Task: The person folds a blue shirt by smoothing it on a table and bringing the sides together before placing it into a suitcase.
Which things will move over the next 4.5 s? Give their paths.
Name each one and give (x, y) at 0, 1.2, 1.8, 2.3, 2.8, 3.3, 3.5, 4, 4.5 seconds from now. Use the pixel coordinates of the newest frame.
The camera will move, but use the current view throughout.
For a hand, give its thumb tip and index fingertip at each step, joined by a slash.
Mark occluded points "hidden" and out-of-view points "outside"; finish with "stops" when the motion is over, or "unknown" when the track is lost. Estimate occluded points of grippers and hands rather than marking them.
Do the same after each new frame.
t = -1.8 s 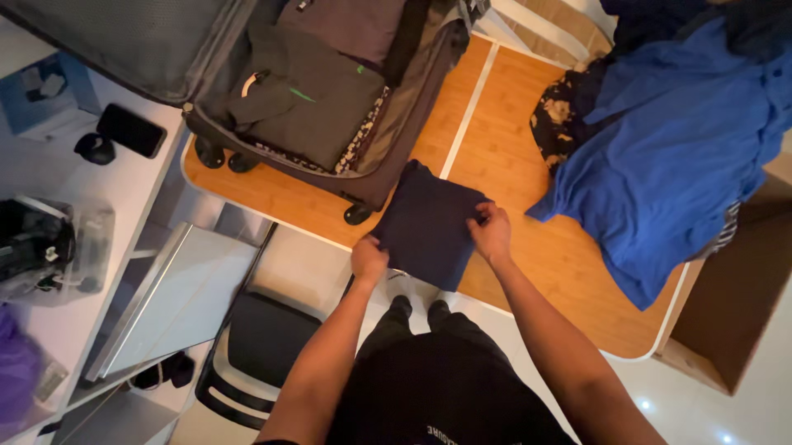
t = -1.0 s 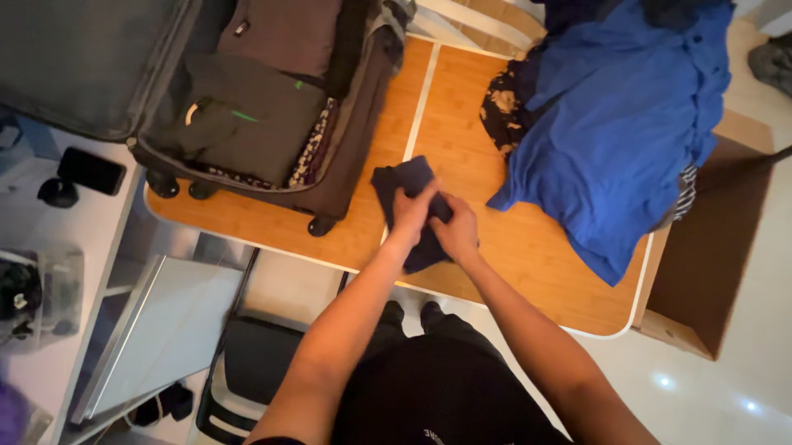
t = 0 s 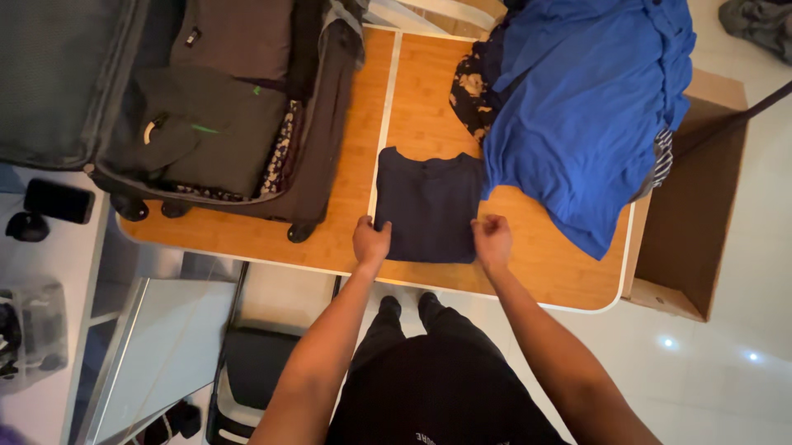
folded navy T-shirt: (428, 208) (427, 209) (429, 209) (430, 210) (430, 216) (431, 219) (437, 219) (460, 230) (455, 193)
left hand: (388, 223)/(370, 218) (387, 190)/(380, 190) (389, 179)/(396, 179) (397, 226)/(380, 222) (404, 248)/(378, 240) (418, 260)/(422, 262) (430, 291)/(440, 278) (447, 228)/(458, 230) (428, 183)/(440, 180)
right hand: (472, 221)/(485, 219) (471, 181)/(474, 189) (474, 179)/(470, 174) (466, 229)/(483, 225) (447, 265)/(463, 268) (433, 248)/(424, 254) (447, 247)/(436, 247) (489, 250)/(479, 246) (495, 234)/(482, 226)

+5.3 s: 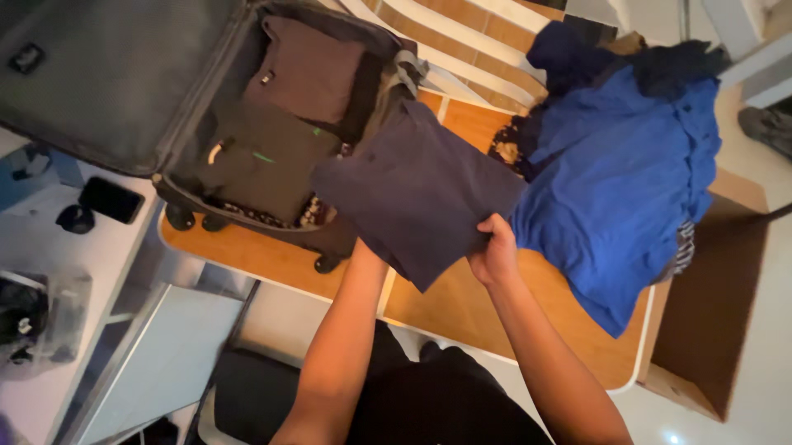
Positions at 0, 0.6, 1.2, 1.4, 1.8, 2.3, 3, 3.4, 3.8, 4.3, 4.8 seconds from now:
folded navy T-shirt: (418, 194) (352, 143) (326, 86) (323, 88) (330, 88) (322, 74) (311, 78) stops
left hand: (404, 195)/(404, 168) (268, 124)/(311, 113) (267, 80)/(286, 68) (276, 83)/(282, 59) (295, 99)/(278, 75) (273, 104)/(278, 105) (329, 122)/(325, 115) (398, 139)/(394, 134) (458, 207)/(456, 201) (508, 230)/(504, 225) (537, 218)/(528, 204)
right hand: (483, 223)/(467, 200) (417, 147)/(414, 135) (366, 83)/(362, 64) (364, 80)/(362, 55) (358, 89)/(381, 71) (352, 125)/(350, 119) (351, 122)/(353, 116) (422, 134)/(427, 134) (526, 198)/(538, 200) (575, 235)/(589, 238) (585, 240)/(594, 242)

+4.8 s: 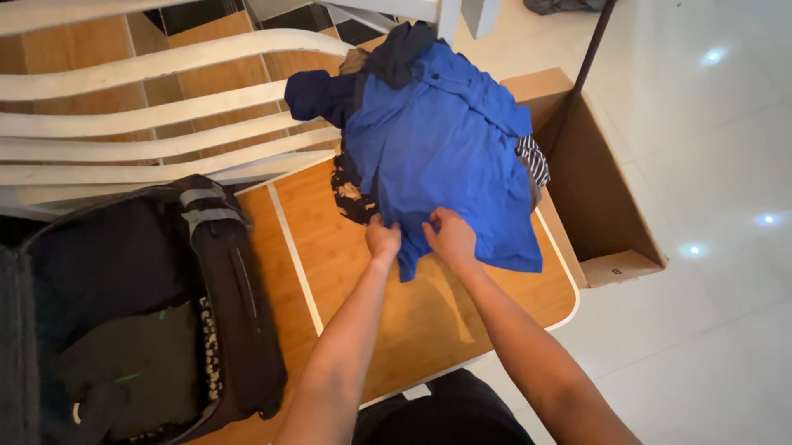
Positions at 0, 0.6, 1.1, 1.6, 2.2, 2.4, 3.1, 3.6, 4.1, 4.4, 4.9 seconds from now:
bright blue polo shirt: (445, 157) (445, 157) (445, 157) (440, 160) (440, 164) (440, 174) (441, 198) (432, 244) (411, 289) (401, 307) (392, 304)
left hand: (394, 221)/(380, 214) (391, 222)/(378, 219) (395, 224)/(393, 219) (412, 227)/(407, 235) (435, 269)/(426, 274) (437, 288)/(425, 291) (430, 294)/(429, 293) (391, 286)/(381, 283) (373, 301)/(360, 295) (389, 312)/(376, 297) (426, 301)/(422, 279)
right hand: (425, 225)/(434, 220) (422, 222)/(430, 219) (423, 232)/(429, 230) (419, 226)/(427, 228) (411, 218)/(432, 198) (427, 225)/(438, 204) (438, 264)/(432, 251) (399, 323)/(394, 316) (357, 383)/(349, 379) (348, 408)/(345, 395) (430, 310)/(433, 302)

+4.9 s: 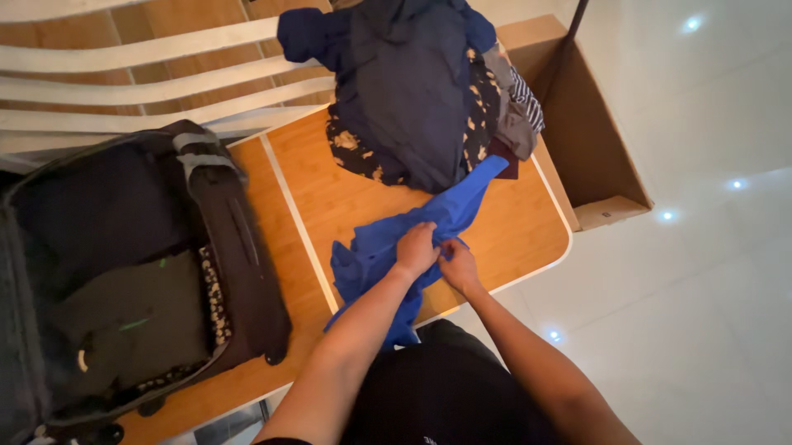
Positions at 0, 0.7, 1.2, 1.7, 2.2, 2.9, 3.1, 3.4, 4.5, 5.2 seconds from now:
bright blue polo shirt: (402, 253) (404, 263) (380, 270) (367, 240) (389, 240) (385, 242) (379, 247) (383, 238) (408, 243) (399, 255)
left hand: (438, 246)/(434, 226) (414, 222)/(410, 222) (345, 245)/(343, 241) (261, 223)/(258, 220) (279, 236)/(271, 237) (394, 263)/(382, 249) (429, 270)/(414, 247) (428, 274)/(422, 250) (399, 260)/(381, 254) (393, 285)/(387, 271)
right hand: (440, 257)/(444, 249) (436, 249)/(449, 233) (396, 240)/(399, 226) (407, 166)/(410, 171) (422, 195)/(431, 191) (441, 224)/(459, 219) (454, 214)/(469, 210) (461, 200)/(455, 196) (499, 191)/(474, 167) (488, 218)/(477, 212)

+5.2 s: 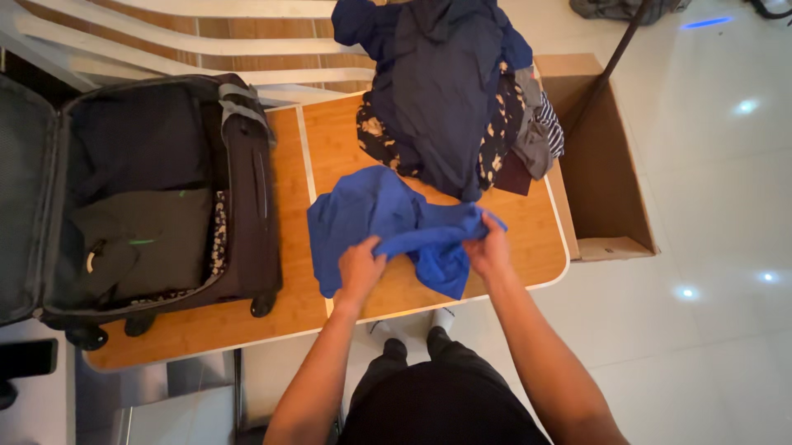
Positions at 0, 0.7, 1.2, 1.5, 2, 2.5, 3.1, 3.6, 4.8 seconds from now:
bright blue polo shirt: (396, 231) (402, 226) (405, 236) (403, 234) (406, 230) (424, 236) (433, 231) (427, 227) (428, 226)
left hand: (384, 254)/(381, 240) (393, 267)/(390, 252) (401, 287)/(397, 277) (470, 244)/(466, 239) (474, 238)/(485, 232) (495, 212)/(497, 205) (520, 203)/(521, 204) (485, 225)/(492, 219) (348, 255)/(338, 248)
right hand: (485, 214)/(476, 208) (496, 220)/(488, 210) (491, 258)/(489, 250) (499, 262)/(495, 257) (515, 263)/(510, 259) (525, 278)/(520, 275) (533, 269)/(541, 268) (521, 259)/(536, 250) (375, 254)/(387, 236)

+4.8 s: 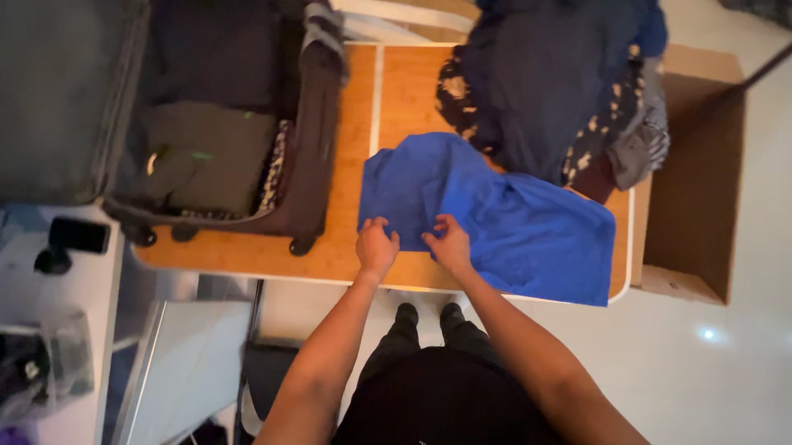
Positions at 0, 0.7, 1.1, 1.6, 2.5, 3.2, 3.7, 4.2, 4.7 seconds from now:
bright blue polo shirt: (485, 222) (489, 218) (489, 221) (484, 221) (496, 233) (468, 236) (468, 232) (468, 232) (455, 245)
left hand: (394, 232)/(386, 222) (374, 223)/(383, 244) (387, 253)/(383, 257) (361, 262)/(348, 261) (373, 273)/(363, 277) (313, 270)/(309, 269) (344, 261)/(332, 254) (419, 212)/(411, 203) (508, 190)/(504, 177)
right hand: (422, 237)/(438, 221) (421, 284)/(416, 285) (417, 292)/(415, 293) (383, 237)/(380, 226) (357, 231)/(351, 229) (336, 214)/(329, 209) (388, 213)/(383, 205) (513, 228)/(516, 225) (594, 206)/(603, 202)

